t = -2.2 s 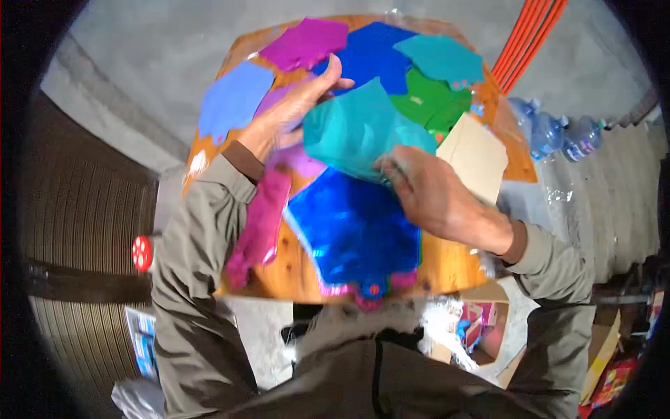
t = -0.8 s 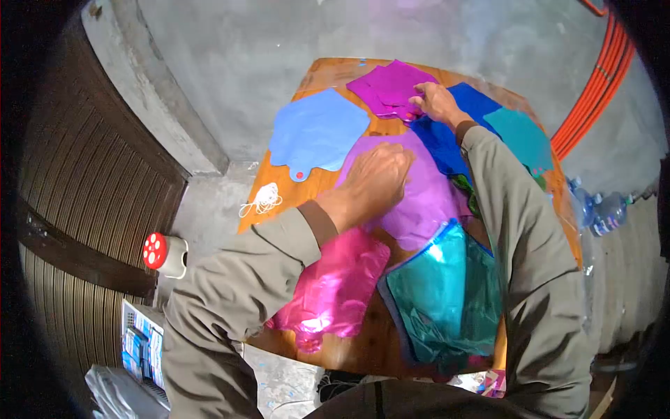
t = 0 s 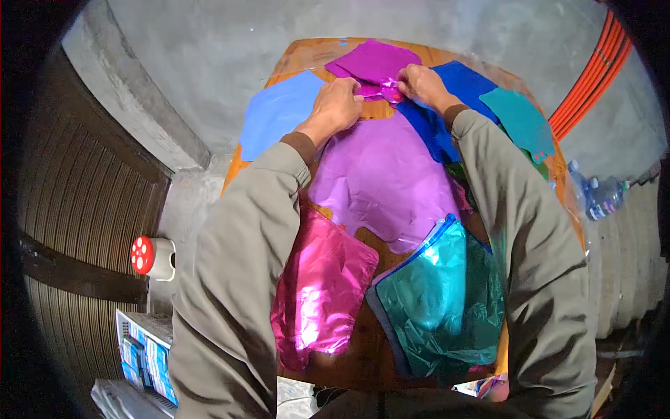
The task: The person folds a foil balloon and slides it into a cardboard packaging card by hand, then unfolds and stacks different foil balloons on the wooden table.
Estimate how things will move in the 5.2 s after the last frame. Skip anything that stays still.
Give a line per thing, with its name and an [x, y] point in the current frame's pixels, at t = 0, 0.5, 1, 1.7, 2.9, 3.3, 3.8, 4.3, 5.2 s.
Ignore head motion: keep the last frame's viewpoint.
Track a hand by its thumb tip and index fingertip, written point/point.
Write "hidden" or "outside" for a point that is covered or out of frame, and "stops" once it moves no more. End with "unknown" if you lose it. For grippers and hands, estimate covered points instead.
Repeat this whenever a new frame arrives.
magenta foil balloon: [374, 66] [369, 69] [364, 75] [394, 88] [431, 107] [437, 132] [439, 167] [454, 194] [487, 211]
left hand: [362, 96]/[354, 87] [362, 60]/[365, 86] [355, 73]/[351, 64] [363, 92]/[358, 79] [438, 112]/[413, 78] [469, 141]/[447, 108] [431, 180]/[430, 147] [430, 202]/[425, 172] [462, 287]/[449, 276]
right hand: [399, 83]/[398, 80] [395, 76]/[394, 73] [392, 69]/[399, 76] [444, 78]/[438, 77] [535, 135]/[544, 135] [561, 169]/[567, 168] [597, 245]/[616, 245] [601, 271]/[619, 269] [568, 245]/[556, 244]

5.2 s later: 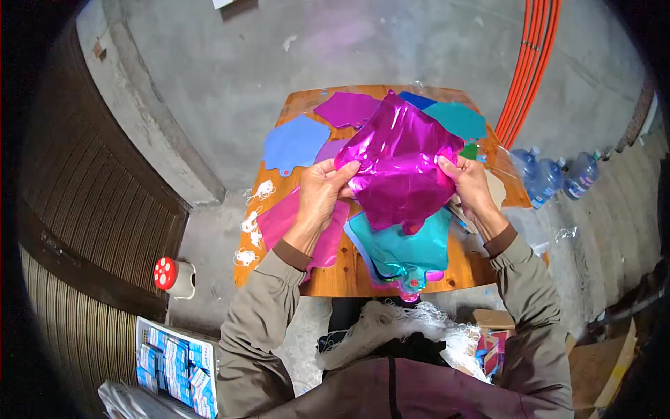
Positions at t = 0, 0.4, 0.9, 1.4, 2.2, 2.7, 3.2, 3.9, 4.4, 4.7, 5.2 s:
magenta foil balloon: [399, 162] [403, 167] [400, 188] [399, 229] [400, 230] [398, 234] [395, 243] stops
left hand: [357, 163]/[356, 165] [360, 163]/[349, 165] [363, 181]/[356, 179] [367, 220]/[358, 211] [398, 290]/[405, 267] [400, 294]/[405, 277] [397, 294]/[402, 304] [403, 288]/[413, 299] [399, 288]/[410, 304] [359, 293]/[360, 291] [360, 267]/[348, 254]
right hand: [439, 158]/[434, 161] [435, 161]/[433, 159] [435, 175]/[439, 183] [427, 222]/[442, 223] [429, 280]/[419, 266] [426, 286]/[423, 277] [439, 279]/[434, 291] [418, 286]/[418, 294] [426, 294]/[425, 295] [444, 379]/[385, 349] [478, 404]/[412, 400]

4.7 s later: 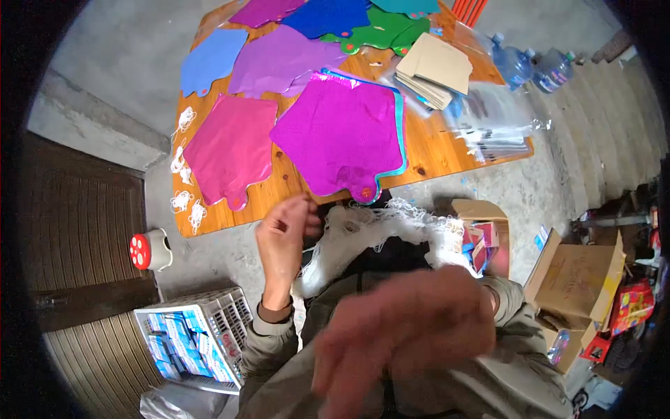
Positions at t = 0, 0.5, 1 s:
left hand: [305, 204]/[308, 200] [297, 170]/[282, 158] [293, 159]/[275, 145]
right hand: [424, 371]/[303, 320] outside [425, 109]/[414, 101]

